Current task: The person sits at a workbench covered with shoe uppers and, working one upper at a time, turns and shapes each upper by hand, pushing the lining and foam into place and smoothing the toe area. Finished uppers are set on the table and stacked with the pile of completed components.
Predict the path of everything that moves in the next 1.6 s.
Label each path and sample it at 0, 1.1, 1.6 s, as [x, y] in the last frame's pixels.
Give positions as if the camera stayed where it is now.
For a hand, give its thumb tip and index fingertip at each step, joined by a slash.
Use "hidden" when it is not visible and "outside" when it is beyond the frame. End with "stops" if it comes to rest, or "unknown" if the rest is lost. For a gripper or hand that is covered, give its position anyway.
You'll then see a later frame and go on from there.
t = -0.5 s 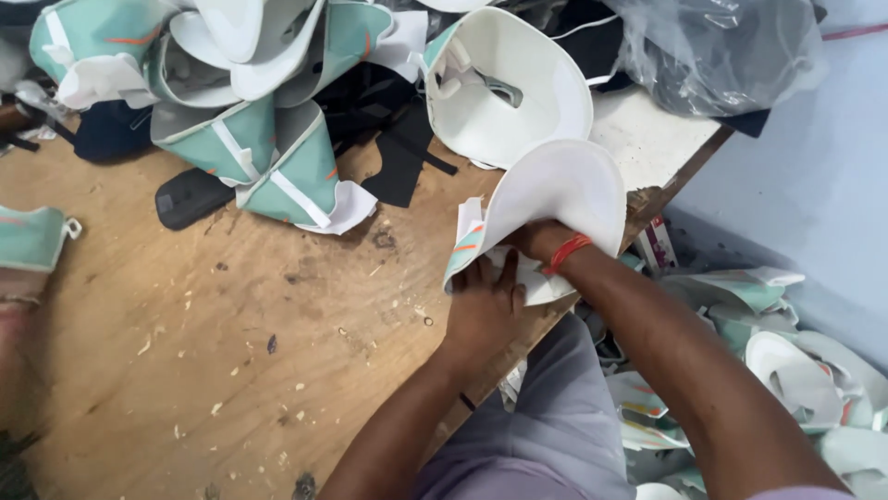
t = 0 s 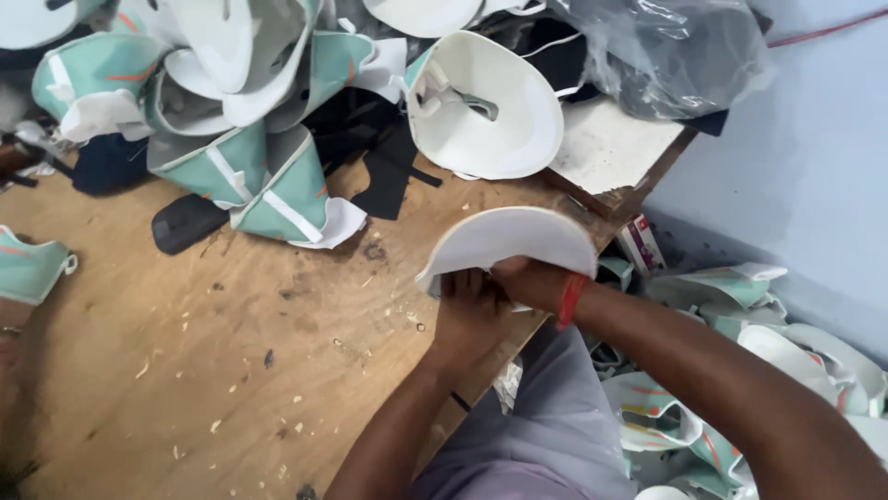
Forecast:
white and mint shoe upper: [506, 247] [515, 268] [472, 237]
left hand: [506, 303]/[493, 282] [510, 271]/[512, 245] [461, 283]/[472, 252]
right hand: [505, 296]/[495, 278] [503, 283]/[492, 263] [511, 290]/[491, 258]

